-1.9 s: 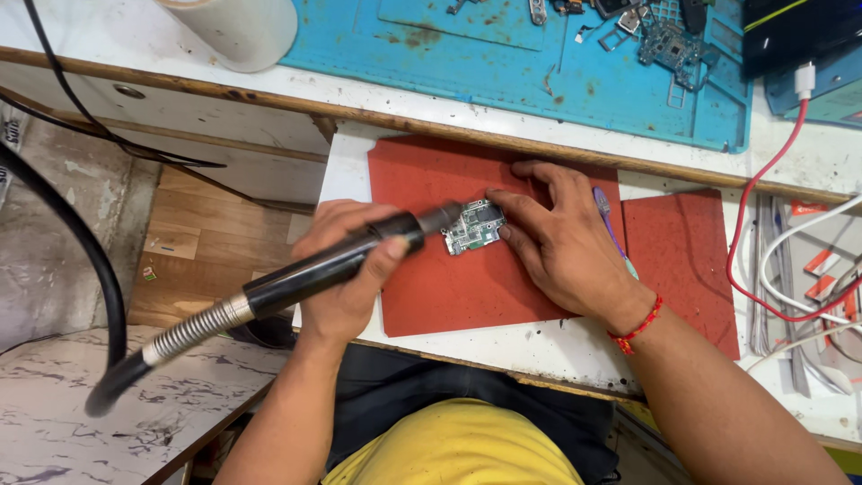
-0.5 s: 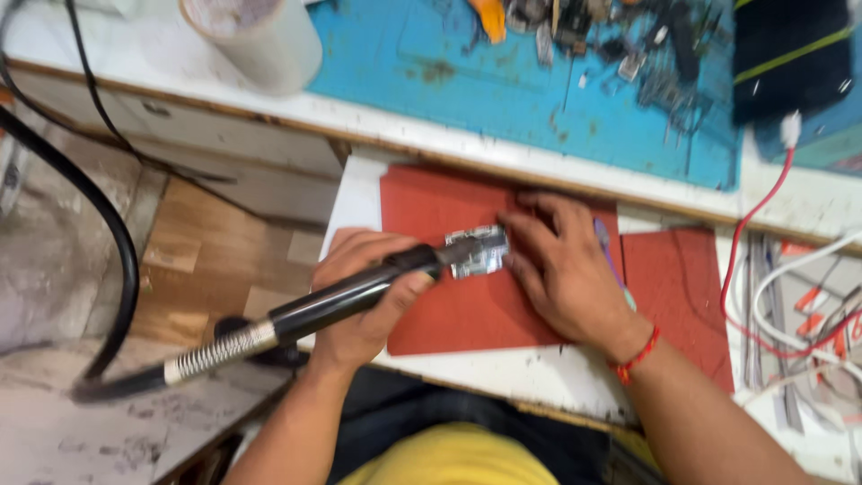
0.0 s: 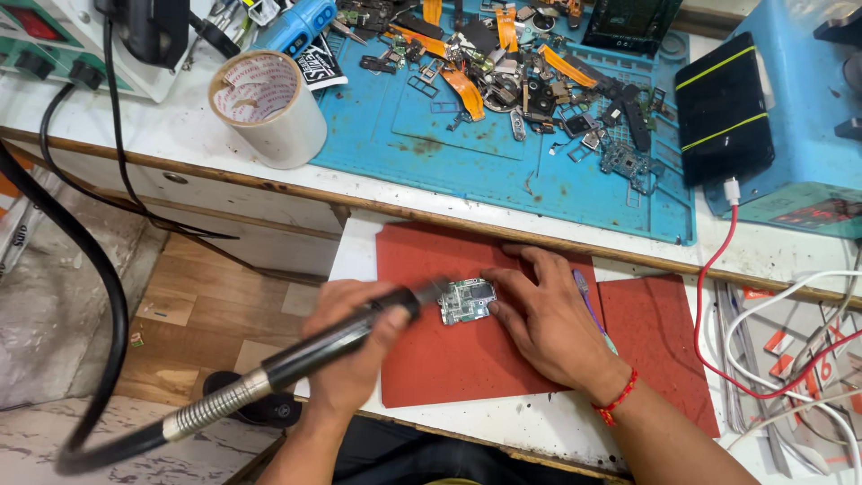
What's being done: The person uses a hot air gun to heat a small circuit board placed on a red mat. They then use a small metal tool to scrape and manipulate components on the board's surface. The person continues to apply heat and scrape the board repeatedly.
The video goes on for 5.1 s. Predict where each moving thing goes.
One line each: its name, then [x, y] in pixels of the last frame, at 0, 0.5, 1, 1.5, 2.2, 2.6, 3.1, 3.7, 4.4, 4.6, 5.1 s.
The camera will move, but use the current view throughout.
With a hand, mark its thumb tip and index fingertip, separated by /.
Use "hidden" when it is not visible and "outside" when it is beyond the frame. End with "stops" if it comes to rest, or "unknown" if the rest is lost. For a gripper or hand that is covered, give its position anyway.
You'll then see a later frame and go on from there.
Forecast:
left hand: [406, 316]/[395, 298] [399, 310]/[387, 292] [383, 301]/[374, 283] [395, 316]/[383, 293] [401, 307]/[385, 281] [426, 342]/[410, 306] [425, 342]/[407, 309] [410, 328]/[399, 300] [401, 308]/[388, 288] [421, 336]/[416, 319] [410, 326]/[400, 301]
right hand: [493, 307]/[487, 272] [496, 310]/[483, 274] [486, 314]/[484, 263] [491, 307]/[499, 253] [496, 300]/[488, 267] stops

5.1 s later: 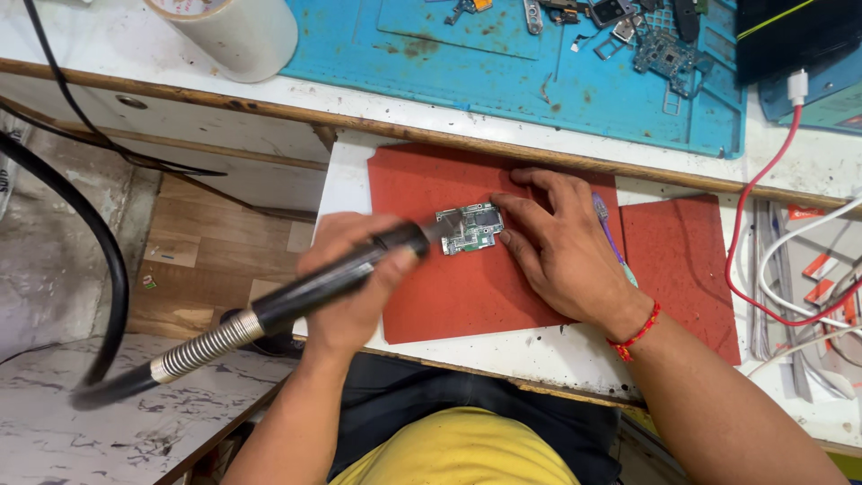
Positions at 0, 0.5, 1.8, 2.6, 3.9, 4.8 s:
left hand: [409, 259]/[398, 233] [410, 257]/[399, 231] [392, 242]/[376, 218] [404, 250]/[391, 224] [418, 272]/[406, 237] [401, 245]/[388, 220]

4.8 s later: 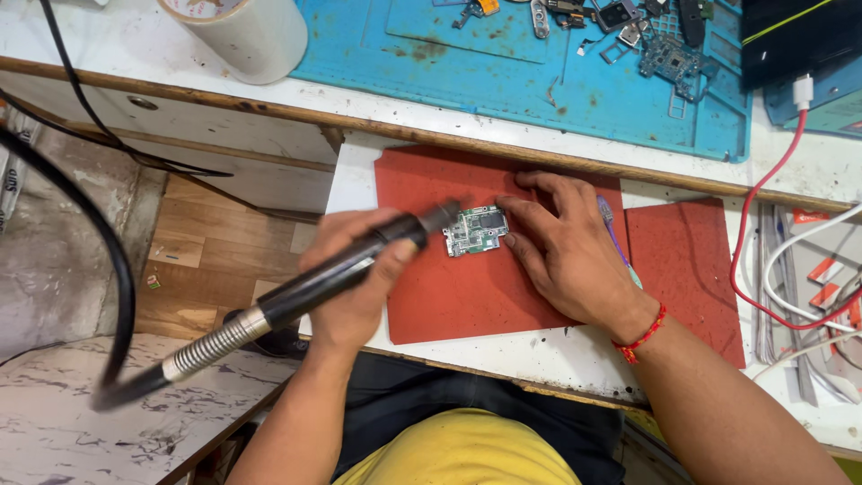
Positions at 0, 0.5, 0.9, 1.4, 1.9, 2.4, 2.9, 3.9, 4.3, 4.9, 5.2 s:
black hot air gun with metal spring: [317, 284] [318, 282] [335, 298] [330, 299] [331, 298] [320, 293] [323, 291] [329, 296] [318, 289] [319, 287] [311, 282]
left hand: [409, 247]/[395, 222] [412, 245]/[393, 217] [440, 284]/[423, 245] [433, 279]/[422, 248] [432, 281]/[426, 251] [419, 264]/[414, 244] [426, 262]/[416, 240] [424, 264]/[419, 245] [422, 268]/[414, 240] [421, 256]/[409, 236] [403, 240]/[386, 216]

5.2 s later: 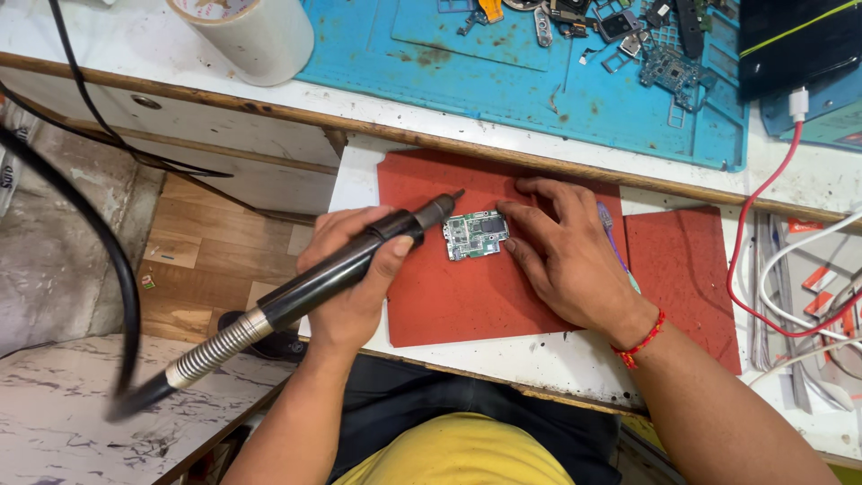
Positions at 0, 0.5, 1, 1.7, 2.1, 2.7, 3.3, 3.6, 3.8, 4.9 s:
black hot air gun with metal spring: [315, 284] [317, 285] [317, 283] [329, 291] [327, 290] [327, 292] [312, 285] [335, 292] [318, 284] [329, 293]
left hand: [408, 243]/[390, 219] [412, 245]/[393, 218] [415, 243]/[396, 216] [432, 268]/[419, 240] [434, 269]/[421, 246] [430, 268]/[419, 242] [408, 250]/[395, 223] [440, 279]/[427, 242] [413, 250]/[399, 222] [431, 272]/[419, 243]

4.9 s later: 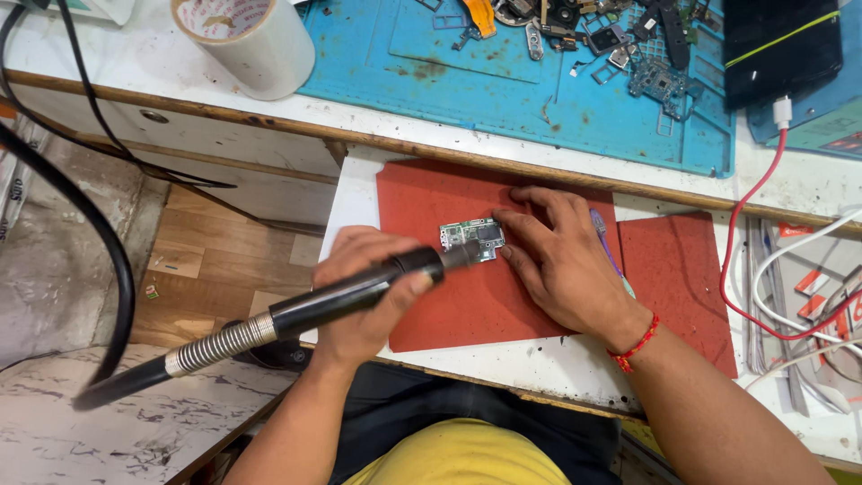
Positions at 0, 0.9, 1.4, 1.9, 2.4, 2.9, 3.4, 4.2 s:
black hot air gun with metal spring: [330, 300] [329, 302] [335, 309] [324, 297] [318, 295] [315, 292] [310, 294] [330, 303]
left hand: [429, 279]/[419, 251] [429, 283]/[416, 255] [437, 292]/[423, 258] [421, 267]/[402, 243] [413, 254]/[394, 232] [408, 256]/[394, 235] [405, 252]/[391, 232] [431, 284]/[420, 260]

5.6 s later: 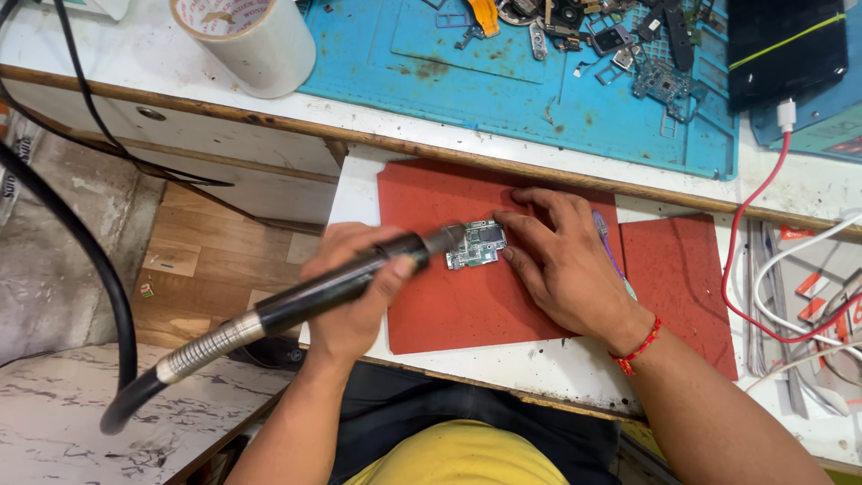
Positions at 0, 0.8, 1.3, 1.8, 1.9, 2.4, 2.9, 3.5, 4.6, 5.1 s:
black hot air gun with metal spring: [315, 294] [336, 304] [333, 303] [338, 301] [324, 291] [324, 285] [320, 291] [325, 294] [327, 293] [332, 304]
left hand: [413, 260]/[403, 241] [439, 295]/[428, 256] [436, 285]/[424, 252] [438, 286]/[423, 251] [422, 261]/[405, 237] [414, 257]/[404, 234] [417, 274]/[407, 243] [423, 270]/[409, 244] [430, 279]/[419, 246] [434, 288]/[420, 252]

